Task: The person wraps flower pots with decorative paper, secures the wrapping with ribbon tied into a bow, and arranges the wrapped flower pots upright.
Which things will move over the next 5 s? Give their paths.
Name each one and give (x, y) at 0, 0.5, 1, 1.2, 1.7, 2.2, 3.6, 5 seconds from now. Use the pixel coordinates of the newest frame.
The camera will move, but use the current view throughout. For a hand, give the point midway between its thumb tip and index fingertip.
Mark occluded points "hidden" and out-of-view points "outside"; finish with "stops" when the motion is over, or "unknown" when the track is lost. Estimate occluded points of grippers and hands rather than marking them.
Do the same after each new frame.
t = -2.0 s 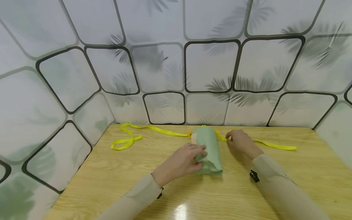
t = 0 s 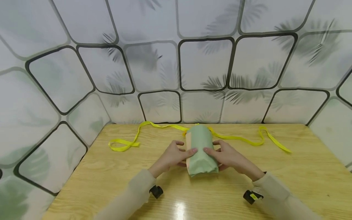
flower pot wrapped in green paper: (200, 150) (200, 151) (196, 137) (195, 129) (194, 130) (195, 141) (193, 150) (194, 149)
left hand: (191, 147) (194, 154) (191, 139) (189, 132) (190, 130) (190, 143) (190, 153) (181, 151)
right hand: (208, 146) (206, 146) (204, 133) (203, 126) (201, 127) (202, 136) (193, 161) (191, 160)

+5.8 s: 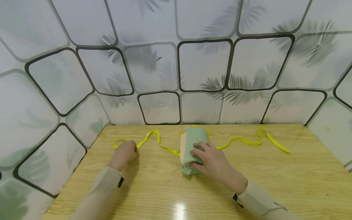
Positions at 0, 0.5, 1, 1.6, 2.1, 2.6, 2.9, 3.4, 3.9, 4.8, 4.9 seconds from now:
yellow ribbon: (177, 152) (177, 153) (177, 152) (177, 150) (177, 151) (194, 139) (194, 139) (193, 139) (194, 139) (203, 140) (202, 142)
left hand: (137, 153) (143, 135) (156, 126) (192, 124) (178, 142) (185, 142) (187, 158) (190, 161) (193, 161) (198, 159) (198, 158)
right hand: (191, 161) (191, 161) (191, 161) (191, 161) (191, 161) (191, 161) (191, 161) (196, 150) (201, 145) (210, 143) (212, 144)

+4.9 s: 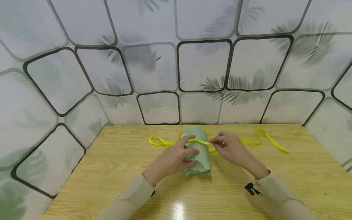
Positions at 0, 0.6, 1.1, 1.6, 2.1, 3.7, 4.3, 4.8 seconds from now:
right hand: (211, 144) (231, 145) (243, 147) (223, 145) (207, 150) (263, 162) (278, 147) unknown

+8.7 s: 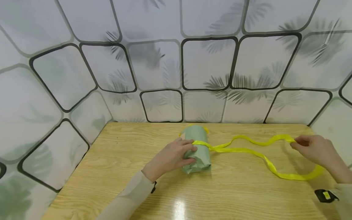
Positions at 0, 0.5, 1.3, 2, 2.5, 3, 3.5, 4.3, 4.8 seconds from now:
yellow ribbon: (207, 145) (208, 145) (207, 145) (204, 143) (203, 143) (197, 136) stops
right hand: (291, 141) (286, 120) (239, 118) (198, 125) (212, 142) (200, 138) (201, 154) (197, 153) (195, 155)

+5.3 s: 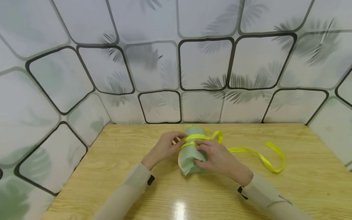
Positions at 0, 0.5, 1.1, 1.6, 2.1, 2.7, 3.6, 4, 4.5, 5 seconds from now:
left hand: (185, 140) (166, 150) (151, 153) (144, 150) (179, 139) (186, 142) (193, 143) (194, 141) (193, 141) (190, 142)
right hand: (194, 155) (194, 155) (195, 155) (194, 155) (195, 154) (194, 154) (197, 141) (197, 135) (196, 135) (198, 141)

